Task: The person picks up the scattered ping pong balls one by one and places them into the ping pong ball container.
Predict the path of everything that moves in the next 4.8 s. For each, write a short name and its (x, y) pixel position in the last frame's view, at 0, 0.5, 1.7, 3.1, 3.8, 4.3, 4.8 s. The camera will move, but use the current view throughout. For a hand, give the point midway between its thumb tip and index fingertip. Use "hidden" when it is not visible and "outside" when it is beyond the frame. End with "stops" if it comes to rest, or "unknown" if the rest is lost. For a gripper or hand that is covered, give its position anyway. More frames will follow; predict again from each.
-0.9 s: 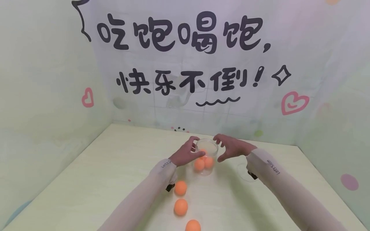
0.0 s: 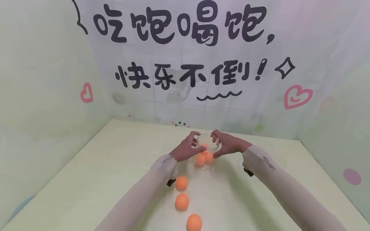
orange ping pong ball: (182, 183) (182, 183) (182, 183) (182, 183) (181, 183) (180, 179) (181, 174)
left hand: (198, 141) (196, 141) (180, 162) (179, 184) (177, 185) (177, 181) (178, 176)

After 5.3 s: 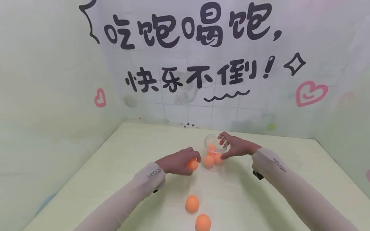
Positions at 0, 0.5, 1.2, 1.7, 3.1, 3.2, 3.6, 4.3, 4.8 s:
orange ping pong ball: (193, 164) (199, 148) (206, 132) (214, 121) (219, 135) (219, 150) hidden hidden hidden
left hand: (188, 167) (196, 149) (203, 135) (210, 124) (218, 126) (218, 126) (215, 127) (212, 128) (210, 131)

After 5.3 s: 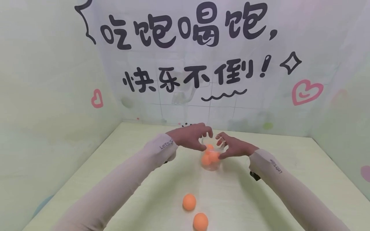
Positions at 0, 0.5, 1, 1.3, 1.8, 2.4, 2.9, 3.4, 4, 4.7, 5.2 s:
orange ping pong ball: (189, 202) (189, 202) (189, 202) (189, 202) (190, 203) (189, 203) (188, 201) (190, 189) (188, 182) (194, 152) (207, 131)
left hand: (203, 143) (196, 164) (187, 184) (186, 199) (185, 206) (184, 205) (183, 202) (185, 190) (185, 184) (191, 155) (203, 134)

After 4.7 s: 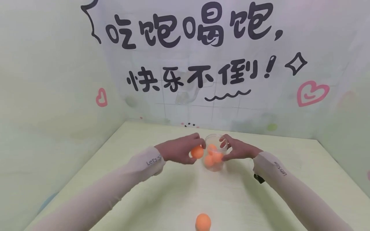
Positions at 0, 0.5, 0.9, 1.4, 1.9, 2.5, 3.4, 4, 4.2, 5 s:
orange ping pong ball: (197, 151) (211, 131) (214, 125) (222, 118) (225, 118) (210, 148) stops
left hand: (195, 155) (207, 134) (211, 127) (217, 121) (220, 121) (220, 122) (217, 124) (214, 148) (214, 157) (201, 212)

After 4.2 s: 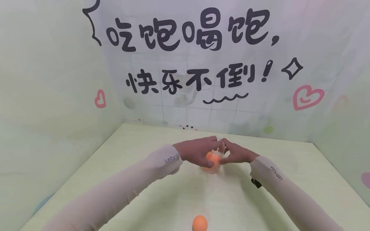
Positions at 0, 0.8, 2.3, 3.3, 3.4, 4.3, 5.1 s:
orange ping pong ball: (200, 224) (200, 224) (200, 218) (201, 170) (202, 164) (212, 134) (220, 126)
left hand: (211, 159) (198, 214) (194, 218) (196, 173) (196, 167) (208, 138) (215, 129)

